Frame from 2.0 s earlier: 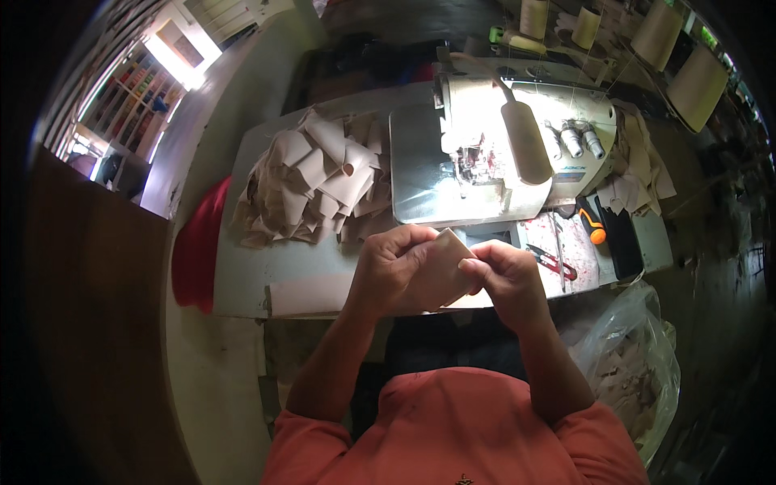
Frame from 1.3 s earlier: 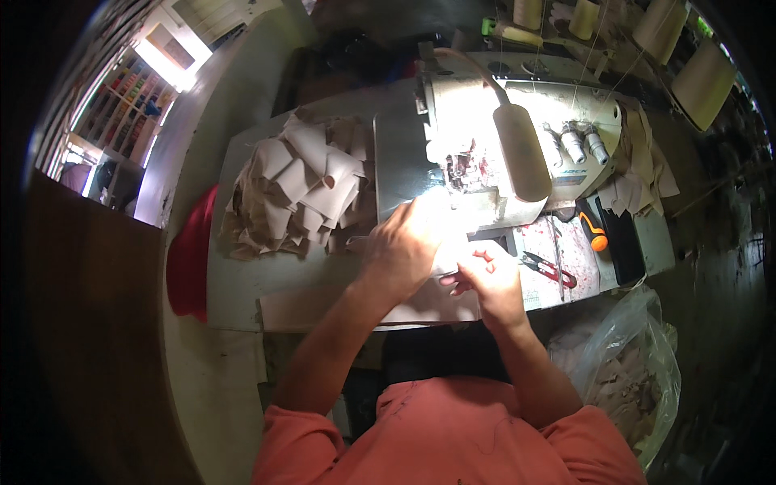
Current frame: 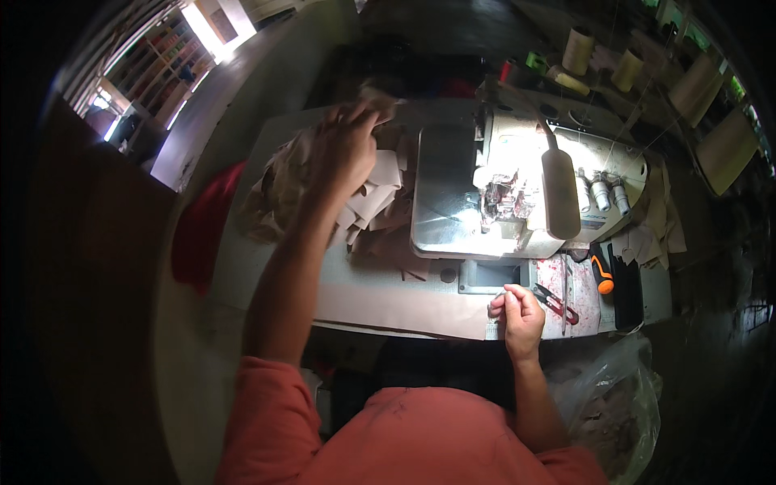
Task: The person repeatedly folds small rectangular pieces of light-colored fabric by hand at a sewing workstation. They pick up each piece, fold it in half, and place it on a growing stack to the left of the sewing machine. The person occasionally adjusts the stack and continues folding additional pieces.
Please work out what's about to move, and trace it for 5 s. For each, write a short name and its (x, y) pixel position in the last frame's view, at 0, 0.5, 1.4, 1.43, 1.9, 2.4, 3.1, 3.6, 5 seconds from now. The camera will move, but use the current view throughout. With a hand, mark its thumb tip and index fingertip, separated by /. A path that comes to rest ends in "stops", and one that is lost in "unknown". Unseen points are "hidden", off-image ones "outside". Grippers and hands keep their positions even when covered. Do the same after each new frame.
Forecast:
beige fabric strip: (373, 104) (347, 148) stops
beige fabric strip: (388, 309) (370, 307) (359, 305) (360, 307) (342, 301) (373, 301) (415, 298) (440, 325) (451, 257)
left hand: (375, 144)/(382, 127) (462, 307)/(462, 303) (442, 331)/(443, 332) (435, 336)/(443, 338) (371, 309)/(376, 301) (386, 322)/(425, 309) (392, 309)/(380, 264) (450, 313)/(446, 299) (462, 231)/(468, 224)
right hand: (507, 295)/(502, 288) (532, 302)/(525, 293) (480, 294)/(473, 296) (483, 293)/(476, 298) (440, 322)/(454, 316) (496, 300)/(497, 288) (470, 296)/(466, 298) (458, 330)/(455, 314) (479, 269)/(473, 258)

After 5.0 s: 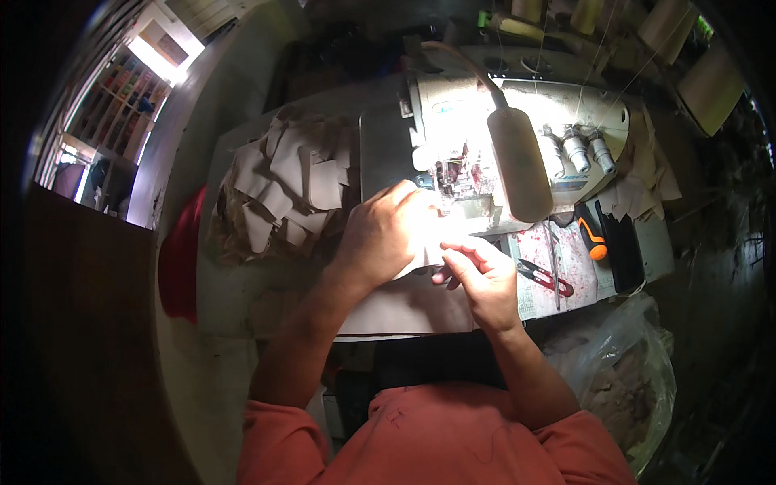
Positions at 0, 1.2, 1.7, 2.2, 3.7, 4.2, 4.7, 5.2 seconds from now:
beige fabric strip: (424, 242) (295, 163) (295, 163) (295, 163) (295, 163) (295, 163) (295, 163) hidden
beige fabric strip: (394, 310) (365, 299) (349, 307) (396, 308) (428, 252) (428, 243) (374, 152) (302, 160)
left hand: (423, 219)/(429, 210) (268, 304)/(258, 306) (241, 301)/(236, 302) (427, 303)/(425, 292) (425, 230)/(429, 217) (424, 220)/(426, 207) (394, 162)/(398, 151) (307, 206)/(300, 195)
right hand: (449, 257)/(442, 245) (514, 358)/(513, 343) (469, 288)/(480, 280) (474, 285)/(480, 283) (447, 262)/(442, 260) (452, 258)/(443, 245) (485, 276)/(477, 265) (513, 276)/(505, 268)

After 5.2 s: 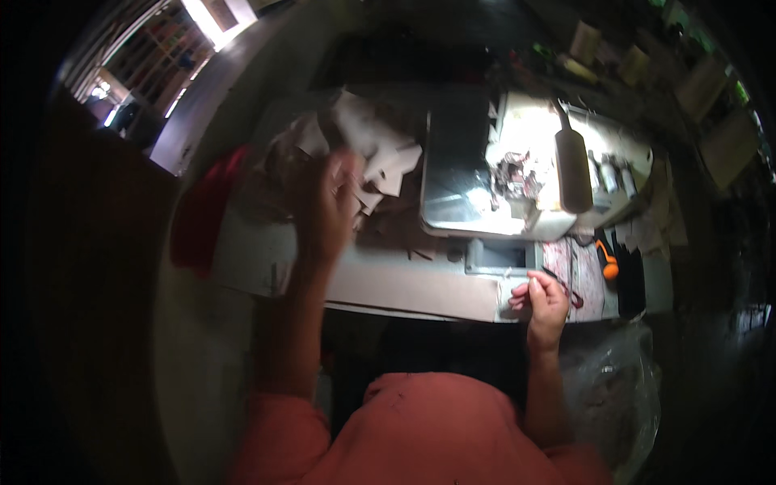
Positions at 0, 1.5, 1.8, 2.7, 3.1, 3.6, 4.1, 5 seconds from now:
beige fabric strip: (394, 291) (382, 279) (439, 294) (469, 238) (465, 231) (438, 160) (415, 140) (415, 140)
beige fabric strip: hidden hidden (410, 295) (410, 295) (410, 295) (410, 295) (374, 288) (430, 284)
left hand: (369, 175)/(364, 164) (267, 262)/(283, 234) (481, 347)/(468, 261) (478, 222)/(482, 213) (472, 214)/(475, 201) (449, 189)/(453, 176) (332, 244)/(338, 236) (454, 305)/(430, 255)
right hand: (534, 282)/(527, 274) (507, 277)/(496, 278) (475, 300)/(464, 296) (484, 256)/(488, 234) (488, 248)/(480, 236) (502, 269)/(495, 259) (451, 310)/(462, 309) (476, 279)/(460, 279)

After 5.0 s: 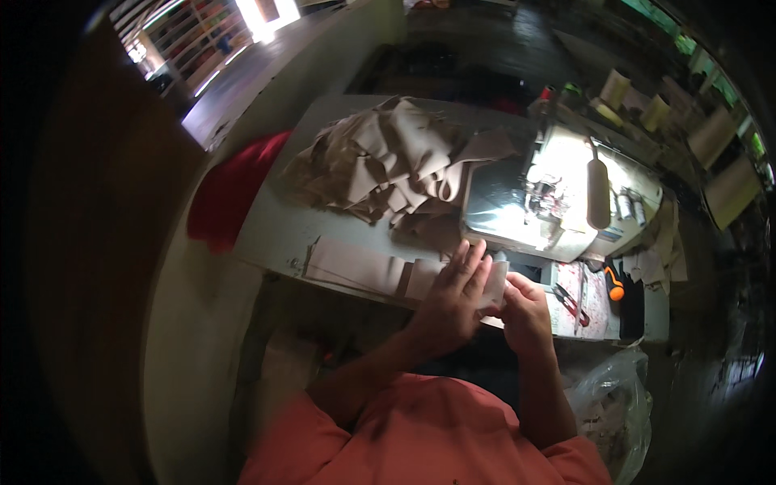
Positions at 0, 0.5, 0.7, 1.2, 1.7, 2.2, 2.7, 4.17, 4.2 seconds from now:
beige fabric strip: (467, 281) (483, 304) (486, 295) (505, 253) (503, 239) (481, 145) (444, 165) stops
beige fabric strip: (358, 269) (358, 269) (358, 269) (358, 269) (358, 269) (358, 269) (358, 269) (407, 279) (408, 281)
left hand: (483, 304)/(468, 257) (506, 280)/(502, 276) (504, 269)/(497, 270) (512, 236)/(514, 227) (507, 224)/(515, 209) (486, 169)/(496, 161) (456, 178)/(449, 165) (424, 286)/(432, 284) (422, 285)/(430, 281)
right hand: (507, 282)/(493, 281) (504, 303)/(502, 293) (504, 305)/(500, 299) (517, 265)/(518, 259) (520, 256)/(518, 245) (542, 294)/(536, 285) (557, 308)/(551, 299) (482, 305)/(490, 304) (475, 305)/(485, 304)

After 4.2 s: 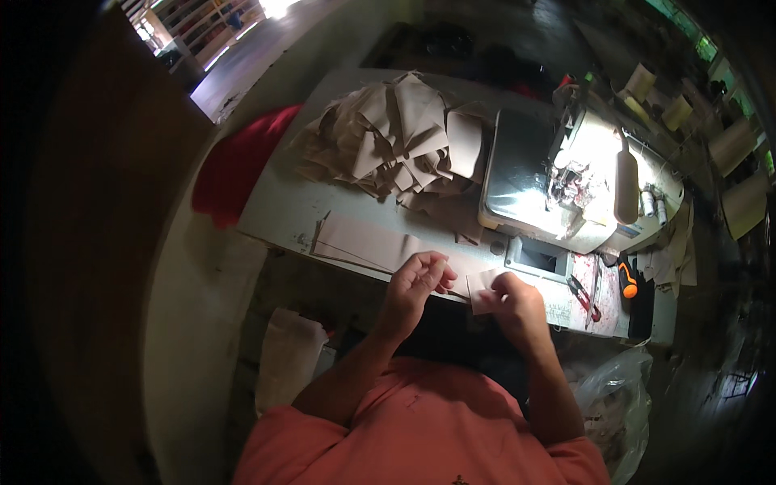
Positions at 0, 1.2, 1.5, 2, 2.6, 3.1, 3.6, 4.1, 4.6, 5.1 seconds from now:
beige fabric strip: (418, 261) (500, 275) (496, 287) (499, 276) (522, 236) (517, 208) (478, 124) (449, 126) stops
beige fabric strip: hidden (389, 251) (389, 251) (389, 251) (389, 251) (389, 251) (389, 251) (433, 264) stops
left hand: (435, 266)/(444, 263) (504, 314)/(506, 247) (520, 267)/(516, 241) (516, 257)/(509, 257) (525, 226)/(532, 219) (526, 216)/(534, 204) (486, 132)/(489, 124) (514, 293)/(506, 287) (516, 295)/(509, 289) (508, 275)/(502, 280)
right hand: (489, 291)/(499, 290) (524, 280)/(509, 278) (516, 296)/(516, 279) (517, 286)/(519, 270) (534, 256)/(539, 242) (534, 241)/(530, 229) (558, 291)/(554, 281) (559, 299)/(554, 291) (550, 286)/(545, 285) (531, 280)/(521, 293)

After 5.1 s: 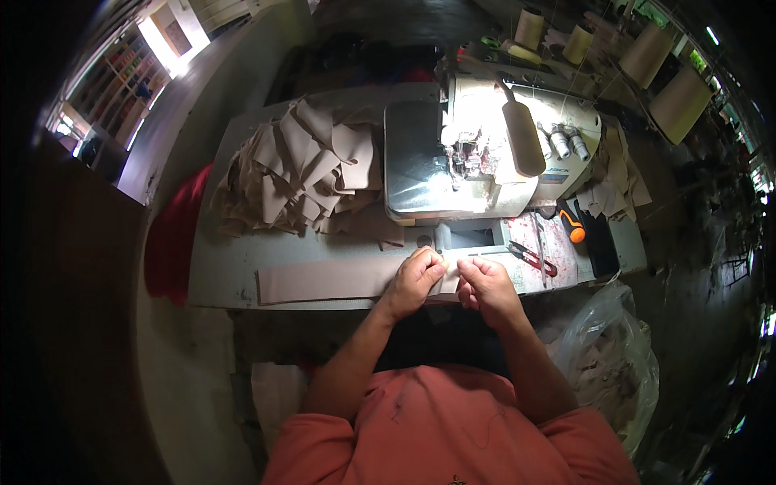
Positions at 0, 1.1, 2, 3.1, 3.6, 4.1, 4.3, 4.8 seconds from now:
beige fabric strip: (361, 280) (372, 269) (452, 280) (428, 204) (372, 137) (307, 133) stops
beige fabric strip: hidden (321, 279) (321, 279) (321, 279) (321, 279) (321, 279) (368, 282) (362, 277)
left hand: (442, 265)/(439, 271) (364, 267)/(344, 226) (447, 261)/(446, 261) (437, 203)/(440, 191) (372, 126)/(376, 115) (406, 284)/(408, 273) (465, 280)/(460, 278) (453, 289)/(454, 281)
right hand: (465, 262)/(461, 278) (451, 254)/(437, 258) (466, 290)/(466, 283) (457, 223)/(447, 212) (504, 254)/(497, 246) (511, 265)/(513, 262) (527, 265)/(529, 256) (465, 266)/(461, 272)

